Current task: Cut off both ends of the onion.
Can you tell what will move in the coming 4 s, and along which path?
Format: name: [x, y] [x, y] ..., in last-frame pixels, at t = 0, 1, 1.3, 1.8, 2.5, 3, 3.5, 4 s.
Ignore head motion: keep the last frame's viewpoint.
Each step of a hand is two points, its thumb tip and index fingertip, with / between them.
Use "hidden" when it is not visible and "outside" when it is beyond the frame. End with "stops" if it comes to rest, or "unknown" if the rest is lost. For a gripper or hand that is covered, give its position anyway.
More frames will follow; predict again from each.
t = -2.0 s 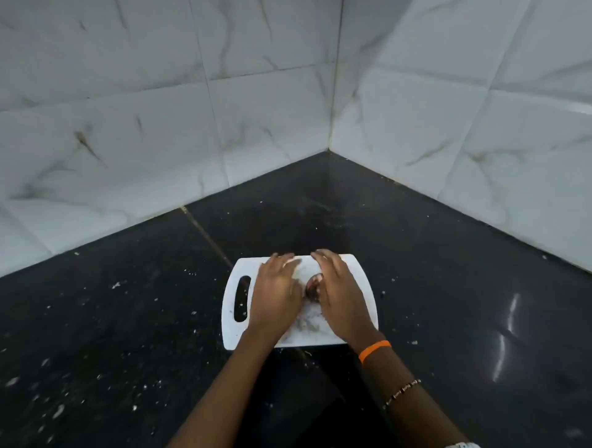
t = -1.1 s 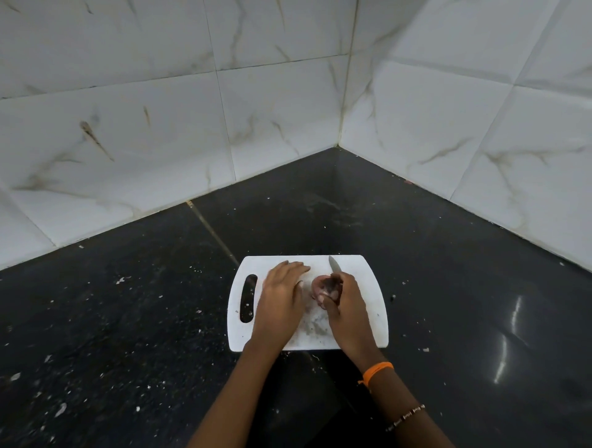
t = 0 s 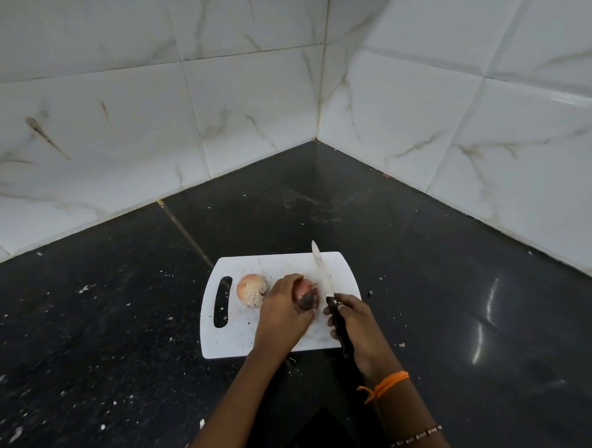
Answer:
black-handled knife: [330, 297] [331, 297] [324, 305] [324, 299] [326, 309] [335, 298] [338, 299] [327, 308]
left hand: [313, 308]/[302, 275] [300, 289]/[296, 263] [302, 289]/[294, 264] [305, 290]/[300, 264] [303, 285]/[298, 260] [307, 302]/[296, 267] [303, 285]/[300, 265] [307, 296]/[301, 268]
right hand: [337, 306]/[323, 299] [337, 299]/[314, 307] [332, 305]/[313, 319] [326, 304]/[322, 318] [324, 311]/[323, 330] [340, 299]/[322, 312] [342, 297]/[316, 309] [331, 310]/[323, 331]

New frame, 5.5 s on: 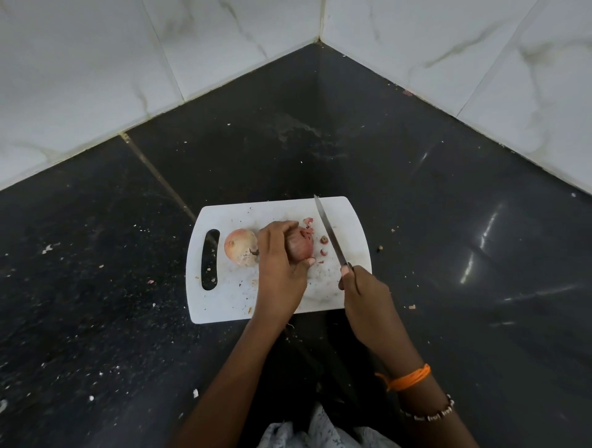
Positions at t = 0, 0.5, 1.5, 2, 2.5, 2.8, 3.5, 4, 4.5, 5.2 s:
red onion: [298, 244] [303, 251] [301, 258] [299, 260] [293, 253] [298, 249] [299, 248] [302, 246] [295, 246] [290, 249]
black-handled knife: [343, 261] [332, 278] [365, 306] [374, 288] [362, 315] [353, 336] [347, 326] [324, 290] [323, 271] [357, 287]
left hand: [314, 259]/[296, 221] [308, 256]/[301, 228] [308, 266]/[293, 242] [318, 265]/[292, 240] [297, 261]/[301, 233] [299, 259]/[291, 222] [305, 256]/[290, 220] [297, 254]/[294, 219] [298, 252]/[289, 219] [298, 251]/[279, 224]
right hand: [346, 264]/[338, 284] [330, 271]/[329, 289] [348, 267]/[347, 286] [347, 257]/[344, 265] [338, 270]/[329, 274] [337, 270]/[321, 287] [334, 271]/[325, 288] [321, 275]/[325, 289] [315, 276]/[318, 289] [342, 260]/[337, 280]

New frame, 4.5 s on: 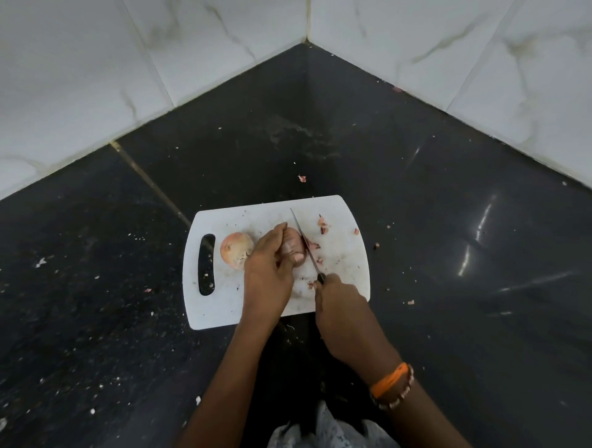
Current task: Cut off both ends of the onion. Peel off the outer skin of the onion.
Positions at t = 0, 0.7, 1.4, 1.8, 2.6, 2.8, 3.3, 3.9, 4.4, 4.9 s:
red onion: [291, 247] [286, 251] [291, 239] [297, 239] [296, 245] [301, 249] [308, 264] [308, 286] [305, 267] [296, 263]
black-handled knife: [318, 272] [342, 260] [350, 305] [333, 298] [340, 262] [277, 251] stops
left hand: [294, 253]/[284, 220] [294, 252]/[274, 225] [292, 237]/[303, 225] [284, 230]/[303, 232] [279, 231]/[297, 241] [283, 233]/[304, 242] [284, 244]/[312, 270] [302, 260]/[307, 251] [290, 262]/[299, 246] [269, 244]/[284, 250]
right hand: [313, 276]/[316, 289] [338, 259]/[334, 279] [345, 287]/[341, 322] [323, 286]/[320, 314] [341, 270]/[344, 264] [326, 262]/[333, 226] [309, 266]/[313, 237] [316, 264]/[317, 259] [338, 242]/[331, 238] [300, 274]/[303, 243]

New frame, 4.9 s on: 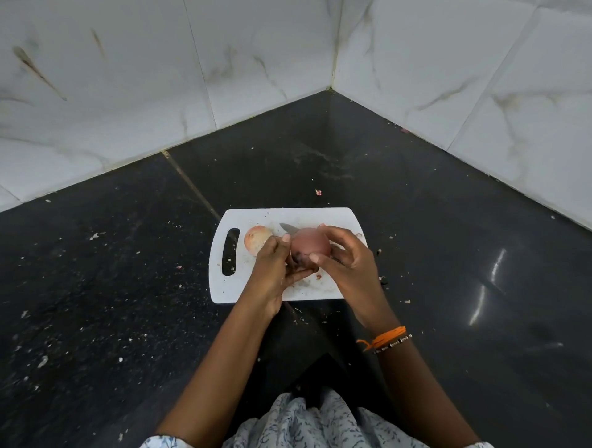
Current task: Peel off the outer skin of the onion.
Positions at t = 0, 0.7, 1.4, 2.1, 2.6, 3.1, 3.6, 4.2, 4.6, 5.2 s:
red onion: [310, 248] [327, 247] [325, 248] [314, 236] [309, 242] [320, 240] [337, 241] [338, 241] [334, 244] [337, 254]
large piece of onion skin: hidden hidden hidden [340, 229] [323, 211] stops
left hand: [288, 232]/[300, 239] [310, 228]/[325, 225] [338, 260]/[327, 225] [328, 252]/[311, 216] [301, 233]/[299, 219] [319, 236]/[311, 217] [303, 228]/[313, 218] [319, 236]/[326, 228] [310, 235]/[309, 231] [322, 240]/[328, 233]
right hand: [312, 256]/[317, 228] [327, 253]/[327, 227] [340, 235]/[336, 226] [345, 234]/[343, 227] [309, 256]/[312, 219] [318, 254]/[325, 222] [331, 252]/[337, 220] [321, 255]/[336, 221] [325, 258]/[334, 225] [337, 266]/[331, 230]

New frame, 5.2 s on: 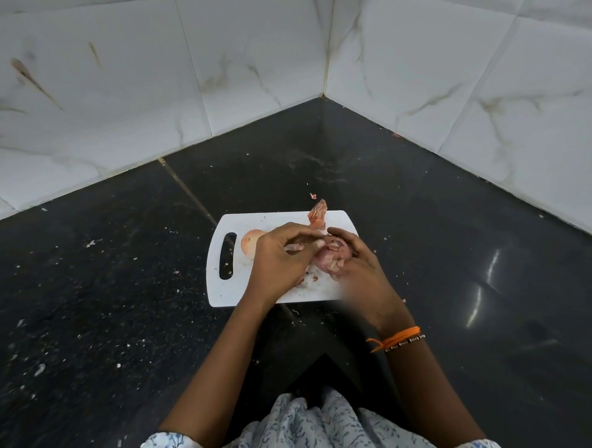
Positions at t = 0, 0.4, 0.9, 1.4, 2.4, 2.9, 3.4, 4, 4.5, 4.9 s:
left hand: [317, 242]/[324, 234] [320, 247]/[325, 239] [321, 253]/[322, 249] [324, 254]/[328, 244] [314, 257]/[317, 253] [294, 244]/[306, 239] [320, 253]/[322, 239] [302, 244]/[313, 239] [313, 243]/[317, 245] [307, 243]/[317, 234]
right hand: [333, 267]/[326, 232] [335, 268]/[325, 234] [333, 270]/[324, 239] [333, 273]/[324, 239] [329, 278]/[321, 243] [330, 275]/[332, 236] [325, 273]/[327, 238] [328, 277]/[330, 242] [316, 272]/[327, 242] [327, 272]/[339, 238]

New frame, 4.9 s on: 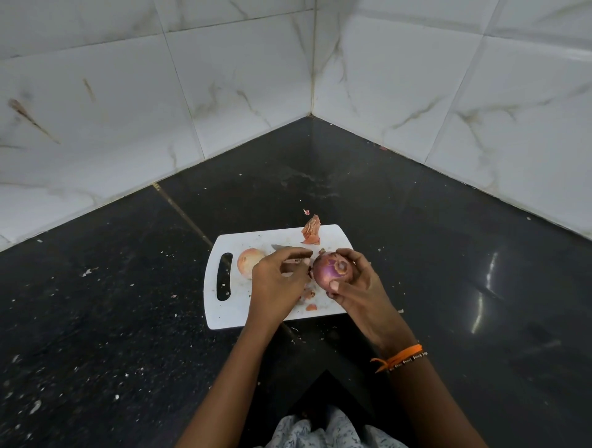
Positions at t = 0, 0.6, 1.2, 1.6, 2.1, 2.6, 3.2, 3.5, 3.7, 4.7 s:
red onion: [332, 272] [333, 275] [331, 274] [335, 271] [335, 276] [336, 281] [331, 282] [332, 285] [330, 284] [333, 277]
left hand: [302, 259]/[311, 250] [321, 272]/[315, 260] [315, 262]/[316, 259] [301, 264]/[307, 263] [325, 265]/[324, 252] [322, 280]/[324, 266] [319, 280]/[321, 265] [320, 285]/[320, 273] [316, 280]/[319, 271] [321, 276]/[318, 266]
right hand: [323, 287]/[333, 253] [320, 294]/[328, 257] [321, 290]/[329, 256] [332, 288]/[334, 253] [331, 284]/[332, 257] [332, 294]/[330, 260] [329, 294]/[325, 262] [331, 300]/[324, 264] [328, 299]/[323, 263] [328, 294]/[329, 257]

